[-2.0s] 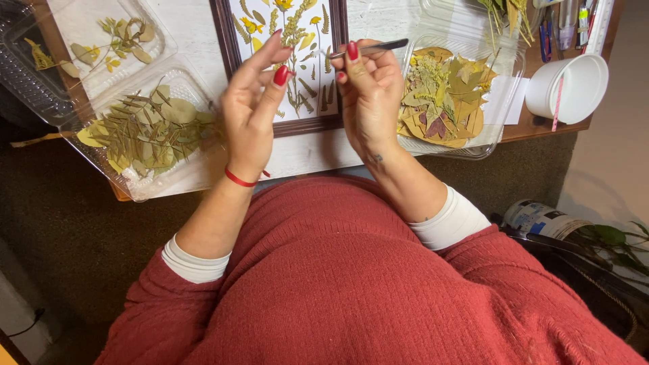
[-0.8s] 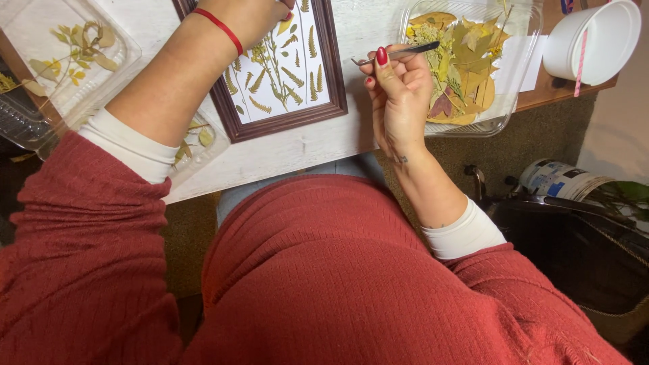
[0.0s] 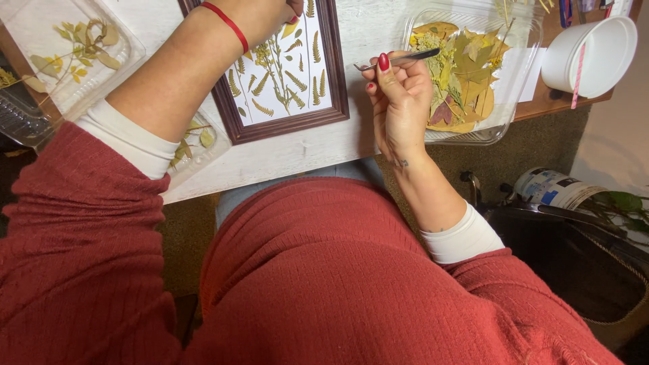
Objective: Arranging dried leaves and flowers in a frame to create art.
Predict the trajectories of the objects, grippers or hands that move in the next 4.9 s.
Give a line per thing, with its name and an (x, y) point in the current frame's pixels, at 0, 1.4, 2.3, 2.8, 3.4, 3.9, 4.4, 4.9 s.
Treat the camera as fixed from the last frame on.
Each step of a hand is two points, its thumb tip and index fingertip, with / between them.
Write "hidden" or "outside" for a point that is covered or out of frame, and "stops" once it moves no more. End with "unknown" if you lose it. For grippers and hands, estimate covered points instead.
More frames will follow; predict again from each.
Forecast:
metal tweezers: (401, 59) (403, 30) (385, 24) (395, 26) (397, 28) (399, 30) (394, 31) (370, 19)
left hand: (296, 10)/(300, 12) (259, 65)/(251, 33) (283, 52)/(293, 23) (299, 24)/(298, 13) (300, 23)/(298, 10) (297, 19)/(292, 11) (302, 15)/(304, 6) (284, 10)/(277, 5)
right hand: (385, 63)/(389, 58) (384, 34)/(390, 28) (369, 28)/(376, 21) (378, 30)/(384, 23) (380, 33)/(386, 27) (381, 34)/(388, 28) (376, 36)/(383, 28) (350, 23)/(359, 16)

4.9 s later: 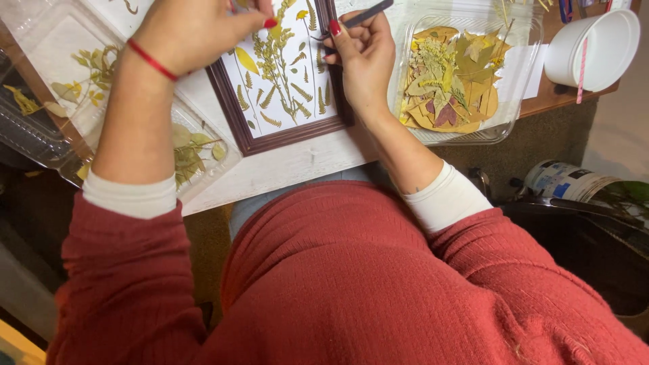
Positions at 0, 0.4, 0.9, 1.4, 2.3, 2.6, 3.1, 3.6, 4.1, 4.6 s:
metal tweezers: (357, 19) (345, 19) (345, 20) (343, 23) (343, 24) (341, 27) (335, 25) (337, 25) (350, 30) (344, 32)
left hand: (270, 18)/(265, 14) (264, 69)/(278, 48) (282, 59)/(300, 41) (291, 53)/(309, 37) (290, 51)/(314, 32) (290, 49)/(312, 31) (291, 46)/(308, 29) (285, 43)/(303, 22) (288, 41)/(306, 13) (293, 38)/(310, 17)
right hand: (338, 25)/(346, 18) (329, 24)/(340, 13) (328, 26)/(340, 17) (328, 30)/(339, 20) (327, 32)/(337, 20) (326, 34)/(336, 22) (321, 34)/(331, 24) (325, 30)/(333, 23) (336, 37)/(348, 25) (329, 39)/(341, 27)

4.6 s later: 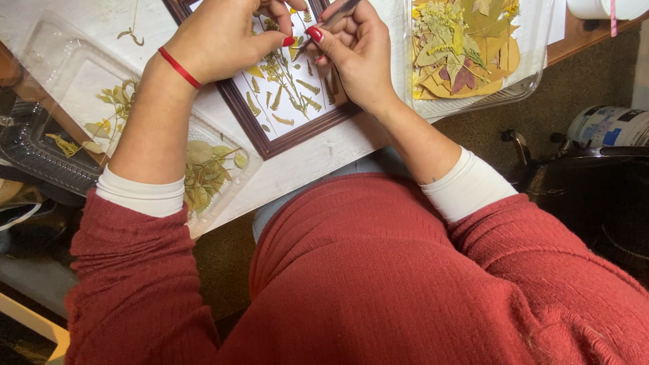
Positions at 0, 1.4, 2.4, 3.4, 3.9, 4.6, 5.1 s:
left hand: (279, 38)/(291, 13) (265, 18)/(265, 16) (269, 48)/(274, 42) (281, 52)/(276, 38) (293, 49)/(281, 40) (272, 50)/(268, 32) (274, 43)/(270, 36)

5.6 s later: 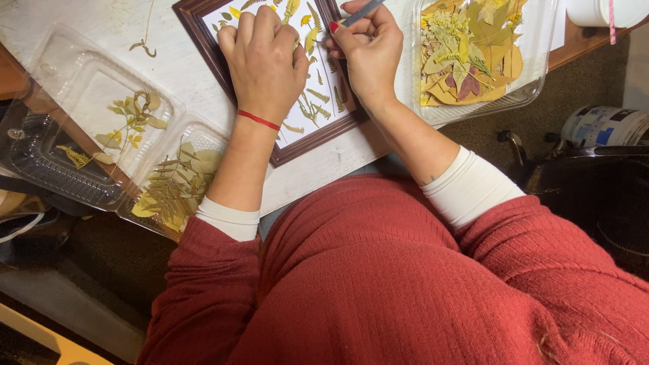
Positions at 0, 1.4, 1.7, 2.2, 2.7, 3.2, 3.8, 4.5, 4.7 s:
metal tweezers: (352, 19) (347, 19) (347, 19) (344, 19) (340, 21) (384, 8) (310, 67) (303, 62) (304, 61)
left hand: (296, 46)/(293, 40) (298, 45)/(296, 42) (298, 46)/(297, 41) (313, 70)/(311, 57) (320, 75)/(304, 53) (322, 78)/(305, 56) (302, 149)/(285, 129) (304, 158)/(287, 140) (303, 158)/(286, 141)
right hand: (336, 27)/(347, 10) (330, 26)/(340, 12) (331, 26)/(339, 11) (331, 27)/(337, 12) (330, 28)/(337, 13) (378, 11)/(369, 13) (314, 80)/(311, 44) (307, 78)/(309, 42) (309, 77)/(311, 42)

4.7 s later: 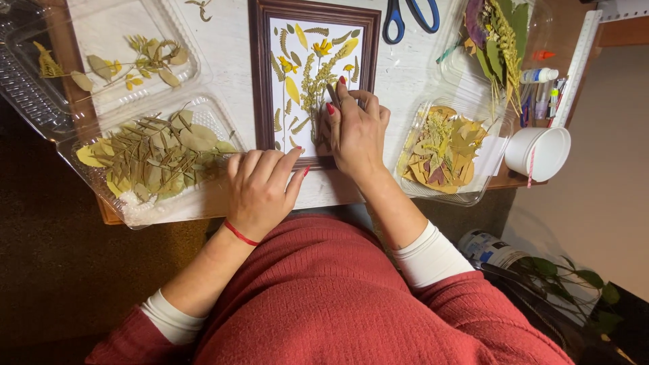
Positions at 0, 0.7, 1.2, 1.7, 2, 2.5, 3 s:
metal tweezers: (332, 95) (335, 90) (463, 95) (390, 97) (396, 70) (403, 46) (404, 50)
left hand: (303, 171)/(297, 151) (304, 179)/(299, 161) (304, 191)/(305, 172) (322, 188)/(321, 160) (332, 193)/(332, 162) stops
right hand: (331, 109)/(342, 85) (338, 102)/(344, 82) (472, 91)/(448, 103) (385, 103)/(373, 113) (392, 78)/(383, 98) (396, 55)/(381, 68) (401, 44)/(390, 58)

